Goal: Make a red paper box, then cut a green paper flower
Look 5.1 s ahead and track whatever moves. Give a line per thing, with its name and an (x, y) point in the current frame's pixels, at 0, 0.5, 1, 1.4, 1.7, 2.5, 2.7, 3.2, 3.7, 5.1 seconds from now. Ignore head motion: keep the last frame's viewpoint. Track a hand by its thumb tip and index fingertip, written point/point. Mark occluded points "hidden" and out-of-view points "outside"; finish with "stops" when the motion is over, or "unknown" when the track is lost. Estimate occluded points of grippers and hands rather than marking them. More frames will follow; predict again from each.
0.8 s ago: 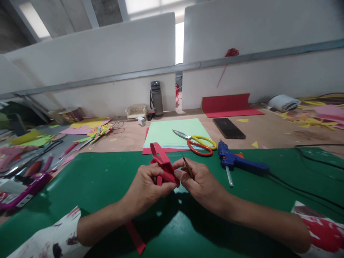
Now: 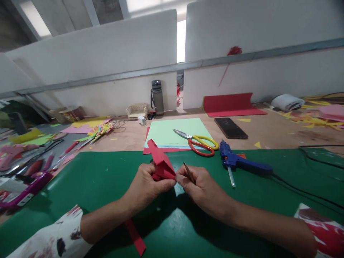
red paper box with handle: (163, 166) (163, 165) (166, 164) (168, 164) (168, 161) (168, 156) (169, 156) (170, 155) (169, 156) (171, 159)
wooden pencil: (190, 175) (189, 174) (188, 173) (188, 169) (191, 168) (200, 159) (191, 164) (186, 172) (191, 176) (188, 192)
left hand: (176, 182)/(173, 185) (174, 179)/(169, 182) (171, 176)/(175, 175) (175, 184)/(179, 171) (174, 181)/(184, 172) (179, 167)/(184, 163) (181, 170)/(187, 165) (183, 173)/(189, 174) (180, 169)/(183, 167) (182, 172)/(185, 170)
right hand: (176, 174)/(182, 186) (175, 175)/(179, 186) (173, 178)/(176, 185) (175, 174)/(179, 181) (178, 172)/(181, 178) (181, 163)/(186, 166) (180, 168)/(180, 168) (181, 173)/(183, 183) (185, 170)/(179, 171) (183, 175)/(187, 186)

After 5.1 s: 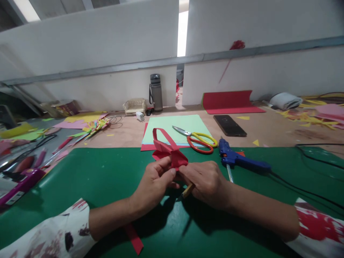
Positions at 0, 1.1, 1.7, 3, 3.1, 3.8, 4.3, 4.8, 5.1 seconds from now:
wooden pencil: (188, 191) (187, 175) (191, 168) (198, 153) (196, 155) (189, 183) stops
left hand: (182, 170)/(185, 168) (177, 175)/(181, 175) (175, 168)/(174, 163) (165, 165)/(169, 170) (166, 166)/(171, 168) (166, 164)/(173, 159) (149, 145)/(142, 138) (154, 160)/(154, 140) (156, 159)/(153, 141)
right hand: (183, 173)/(187, 184) (186, 170)/(187, 179) (180, 168)/(186, 172) (187, 159)/(188, 161) (188, 166)/(193, 167) (187, 164)/(184, 161) (182, 162)/(181, 164) (183, 160)/(181, 161) (188, 154)/(185, 150)

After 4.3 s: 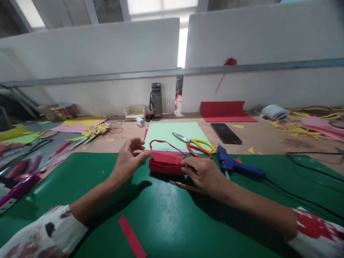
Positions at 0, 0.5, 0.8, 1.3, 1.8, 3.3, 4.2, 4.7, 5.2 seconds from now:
red paper box with handle: (167, 164) (168, 163) (168, 162) (169, 162) (168, 164) (172, 171) stops
left hand: (152, 151)/(144, 143) (156, 166)/(155, 146) (157, 165)/(154, 146) (161, 165)/(154, 145) (158, 160)/(152, 144) (160, 170)/(156, 144) (160, 167)/(153, 145) (160, 173)/(159, 169) (160, 174)/(159, 172)
right hand: (183, 167)/(182, 170) (184, 166)/(182, 167) (189, 160)/(186, 157) (181, 157)/(177, 151) (186, 160)/(183, 147) (194, 167)/(178, 162) (180, 167)/(176, 164) (178, 177)/(175, 162) (180, 171)/(175, 163)

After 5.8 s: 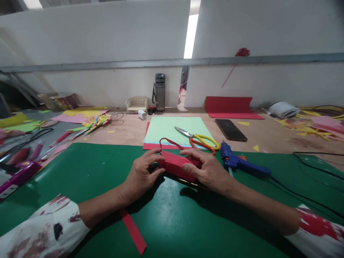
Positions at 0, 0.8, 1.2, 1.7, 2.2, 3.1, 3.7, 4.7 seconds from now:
left hand: (163, 168)/(165, 161) (169, 167)/(171, 166) (169, 166)/(170, 166) (170, 167)/(171, 167) (169, 166)/(170, 167) (161, 164)/(161, 163) (162, 163)/(165, 165) (164, 159)/(152, 170)
right hand: (181, 164)/(178, 155) (185, 158)/(178, 154) (183, 161)/(177, 155) (183, 163)/(178, 162) (183, 163)/(179, 163) (183, 164)/(178, 163) (184, 164)/(178, 164) (186, 154)/(185, 154)

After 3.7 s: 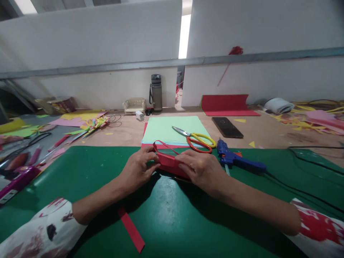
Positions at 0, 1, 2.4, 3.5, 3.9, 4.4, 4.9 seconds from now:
red paper box with handle: (171, 165) (176, 159) (173, 145) (174, 150) (176, 152) (175, 153) (177, 155)
left hand: (159, 162)/(162, 164) (160, 158)/(149, 169) (173, 152)/(167, 149) (181, 156)/(173, 158) (183, 158)/(175, 160) (183, 159)/(177, 160) (172, 149)/(171, 152)
right hand: (180, 162)/(175, 162) (182, 152)/(181, 152) (182, 151)/(185, 150) (184, 153)/(190, 157) (180, 148)/(190, 156) (183, 150)/(184, 152) (185, 152)/(186, 154)

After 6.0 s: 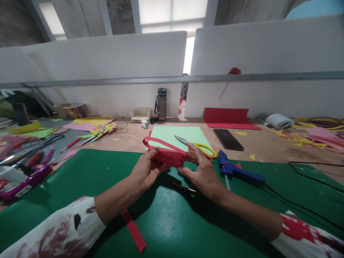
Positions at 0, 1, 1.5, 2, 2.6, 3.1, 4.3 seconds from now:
red paper box with handle: (169, 157) (169, 156) (172, 153) (168, 158) (166, 163) (169, 162) (173, 168)
left hand: (160, 149)/(161, 148) (165, 158)/(160, 149) (167, 155)/(165, 151) (159, 152)/(162, 153) (159, 155)/(161, 156) (157, 163)/(154, 164) (174, 177)/(178, 164)
right hand: (179, 167)/(184, 143) (182, 157)/(184, 149) (185, 154)/(184, 152) (186, 158)/(190, 143) (182, 172)/(179, 155) (185, 169)/(181, 155) (182, 167)/(179, 163)

